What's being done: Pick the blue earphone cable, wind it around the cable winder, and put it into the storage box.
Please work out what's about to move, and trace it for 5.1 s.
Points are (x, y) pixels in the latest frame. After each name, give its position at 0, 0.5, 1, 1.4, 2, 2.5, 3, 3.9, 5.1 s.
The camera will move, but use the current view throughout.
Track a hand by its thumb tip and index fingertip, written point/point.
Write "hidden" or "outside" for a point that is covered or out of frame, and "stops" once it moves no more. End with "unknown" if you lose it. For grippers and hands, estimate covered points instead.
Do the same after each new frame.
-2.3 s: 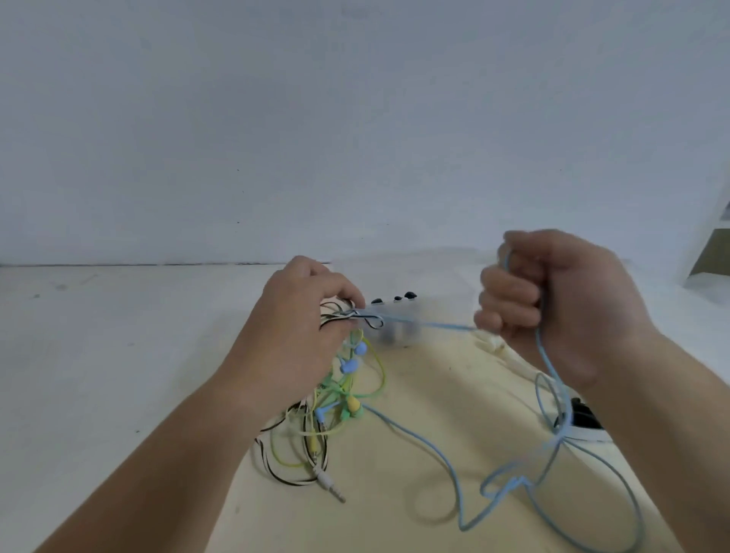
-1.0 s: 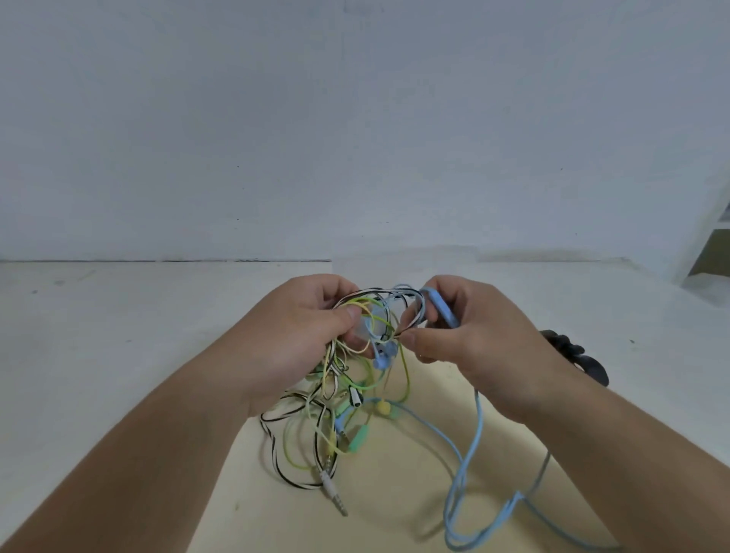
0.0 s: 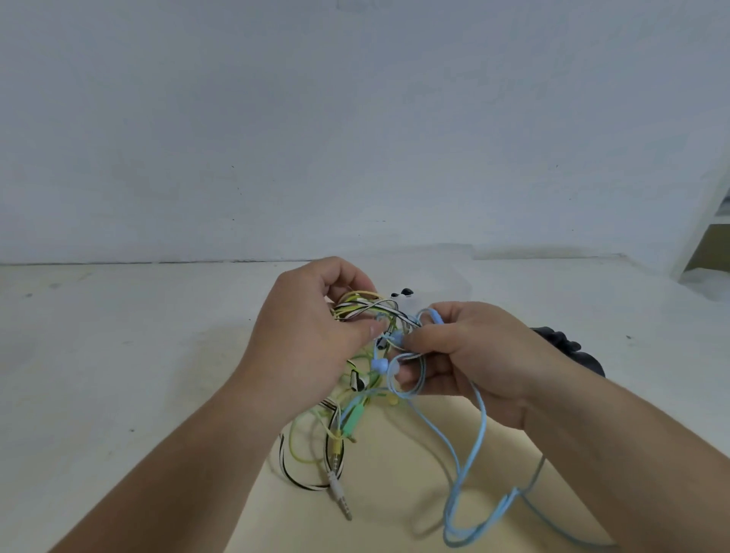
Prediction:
blue earphone cable: (462, 422) (463, 423) (482, 418) (513, 399) (481, 419) (494, 415) (498, 416) (503, 404) (467, 431)
left hand: (386, 324)/(375, 301) (370, 332)/(376, 301) (374, 340)/(373, 305) (342, 347)/(355, 321) (365, 331)/(363, 339) (378, 374)/(385, 347) (392, 345)/(371, 330) (365, 377)/(360, 334) (375, 350)/(373, 332)
right hand: (398, 345)/(404, 346) (406, 339)/(438, 331) (423, 291)/(462, 304) (558, 213)/(555, 247) (417, 325)/(448, 351) (431, 296)/(459, 317) (437, 293)/(457, 325) (450, 275)/(447, 292) (390, 346)/(394, 348)

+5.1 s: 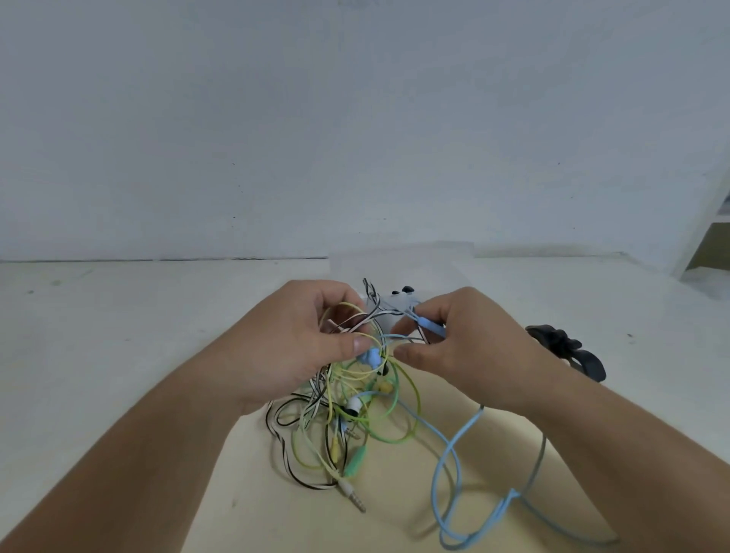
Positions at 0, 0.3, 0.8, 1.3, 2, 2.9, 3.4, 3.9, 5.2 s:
blue earphone cable: (468, 428) (479, 416) (481, 406) (476, 399) (483, 405) (480, 405) (496, 399) (477, 398) (487, 406)
tangled bunch of green, yellow and striped earphones: (340, 401) (340, 401) (340, 396) (348, 394) (352, 407) (351, 408) (343, 417) (308, 376) (270, 382)
left hand: (376, 346)/(374, 329) (364, 352)/(354, 341) (390, 351)/(386, 321) (361, 345)/(370, 325) (381, 311)/(393, 313) (368, 283)/(380, 300) (381, 348)/(379, 349) (278, 301)/(279, 291) (338, 362)/(345, 369)
right hand: (391, 343)/(394, 346) (412, 309)/(417, 326) (430, 277)/(426, 302) (437, 286)/(428, 303) (422, 294)/(398, 300) (422, 293)/(409, 307) (452, 261)/(440, 263) (465, 255)/(444, 276) (453, 276)/(454, 304)

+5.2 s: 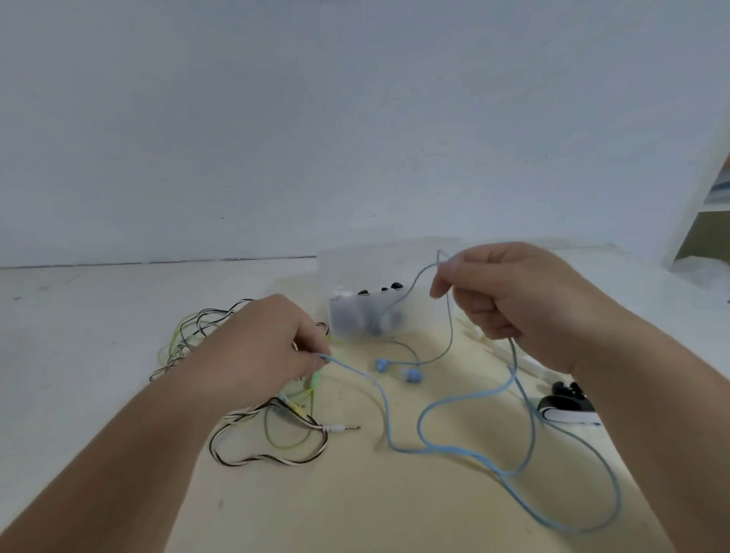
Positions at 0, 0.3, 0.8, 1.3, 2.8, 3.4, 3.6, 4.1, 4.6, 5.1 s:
blue earphone cable: (473, 399) (445, 410) (449, 378) (453, 399) (494, 401) (479, 413) (477, 412) (453, 418) (444, 423) (448, 425)
tangled bunch of green, yellow and striped earphones: (257, 382) (268, 390) (274, 394) (244, 364) stops
white cable winder: hidden hidden hidden hidden (511, 330) (466, 323) (449, 321) (398, 313) (370, 301) (378, 308)
left hand: (326, 360)/(332, 366) (361, 307)/(359, 315) (329, 306)/(342, 309) (343, 320)/(358, 283) (414, 328)/(439, 332) (401, 353)/(431, 364) (407, 352)/(427, 373) (397, 297)/(402, 289) (350, 281)/(352, 272) (362, 287)/(361, 275)
right hand: (437, 271)/(438, 298) (365, 357)/(380, 369) (418, 265)/(411, 296) (412, 299)/(404, 332) (542, 309)/(543, 307) (482, 328)/(514, 330) (482, 330)/(496, 320) (397, 343)/(403, 324) (406, 292)/(397, 316) (396, 304)/(399, 329)

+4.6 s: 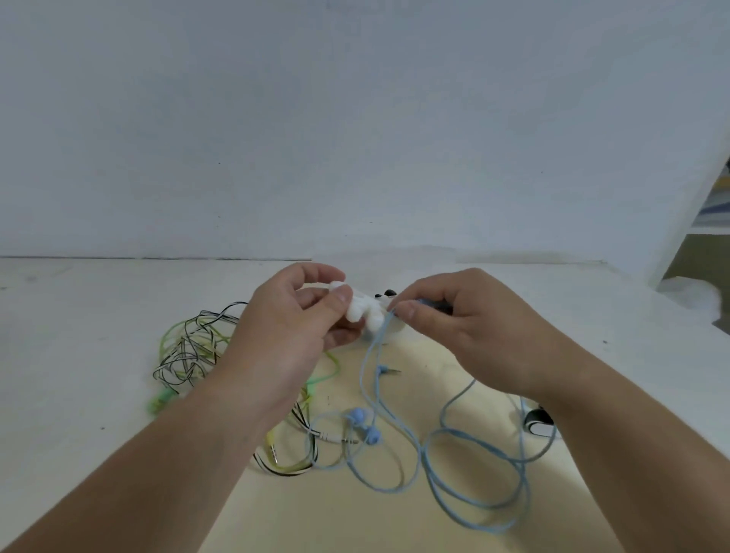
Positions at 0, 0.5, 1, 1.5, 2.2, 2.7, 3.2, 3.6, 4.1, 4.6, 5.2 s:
blue earphone cable: (431, 433) (435, 435) (429, 438) (428, 437) (456, 393) (448, 426) stops
white cable winder: (363, 308) (371, 316) (378, 323) (383, 347) (366, 329) (375, 332) (391, 348) (365, 299) (356, 309) (399, 345) (361, 301)
left hand: (344, 286)/(346, 277) (355, 293)/(355, 281) (354, 284)/(359, 286) (382, 358)/(379, 339) (364, 339)/(367, 321) (379, 349)/(376, 322) (386, 368)/(393, 332) (365, 318)/(354, 294) (349, 323)/(352, 303) (388, 366)/(396, 339) (352, 320)/(356, 298)
right hand: (399, 300)/(389, 324) (389, 312)/(391, 337) (389, 306)/(382, 340) (399, 284)/(424, 320) (545, 239)/(538, 256) (395, 340)/(403, 356) (424, 274)/(424, 301) (383, 338)/(384, 379) (395, 347)/(412, 383) (432, 268)/(431, 303) (387, 337)/(401, 378)

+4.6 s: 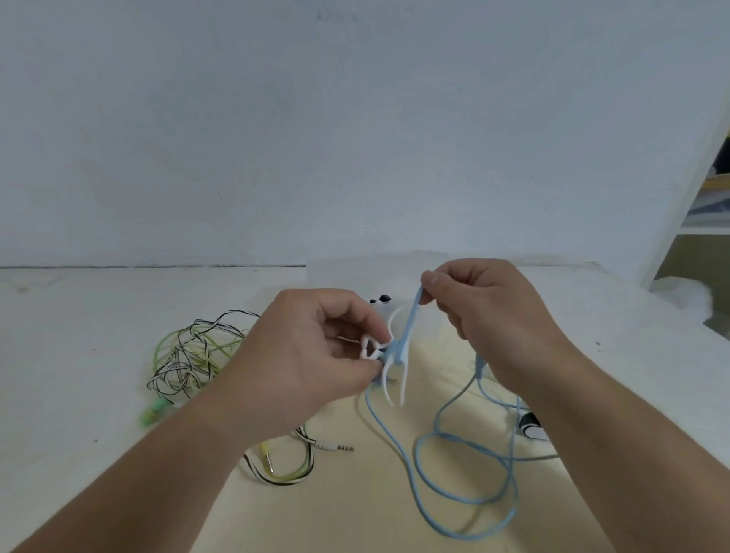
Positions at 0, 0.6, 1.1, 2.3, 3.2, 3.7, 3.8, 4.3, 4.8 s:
blue earphone cable: (445, 428) (440, 430) (443, 436) (449, 443) (453, 447) (459, 444) (459, 440) (449, 427) (424, 419)
white cable winder: (391, 353) (354, 310) (370, 349) (355, 320) (354, 317) (369, 341) (375, 343) (399, 345) (345, 302)
left hand: (383, 373)/(390, 345) (347, 327)/(349, 305) (360, 359)/(376, 341) (342, 330)/(353, 308) (343, 321)/(355, 301) (361, 347)/(381, 322) (366, 347)/(385, 316) (380, 348)/(384, 302) (335, 308)/(325, 280)
right hand: (425, 273)/(424, 309) (381, 344)/(395, 384) (385, 332)/(395, 366) (378, 361)/(376, 402) (368, 379)/(368, 423) (388, 355)/(403, 377) (403, 339)/(414, 359) (419, 303)/(418, 314) (364, 360)/(360, 391)

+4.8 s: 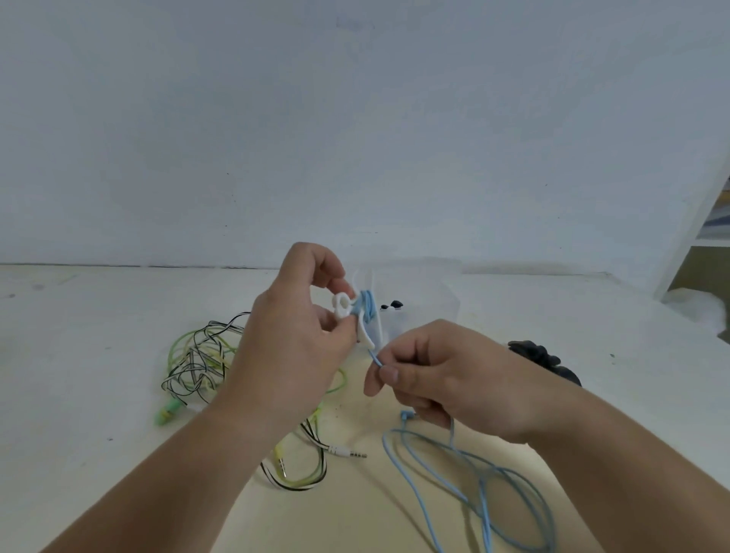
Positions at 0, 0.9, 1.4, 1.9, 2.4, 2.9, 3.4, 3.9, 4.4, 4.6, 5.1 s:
blue earphone cable: (439, 428) (438, 407) (438, 411) (425, 421) (441, 394) (446, 408) (420, 391) (432, 404) (432, 387) (433, 393) (392, 350)
white cable winder: (362, 308) (395, 345) (401, 344) (369, 319) (392, 345) (403, 339) (355, 312) (374, 344) (405, 348) (407, 350) (337, 281)
left hand: (351, 313)/(343, 285) (384, 352)/(385, 314) (386, 352)/(387, 322) (359, 327)/(379, 305) (376, 348)/(402, 336) (392, 350)/(419, 313) (343, 316)/(377, 289) (362, 342)/(403, 330) (386, 357)/(425, 327) (390, 360)/(431, 334) (339, 288)/(342, 254)
right hand: (379, 366)/(375, 397) (433, 287)/(439, 318) (423, 308)/(430, 344) (379, 370)/(390, 399) (430, 295)/(430, 319) (414, 323)/(418, 363) (386, 366)/(381, 402) (398, 335)/(402, 371) (426, 290)/(435, 317) (429, 297)/(430, 326) (443, 265)/(422, 343)

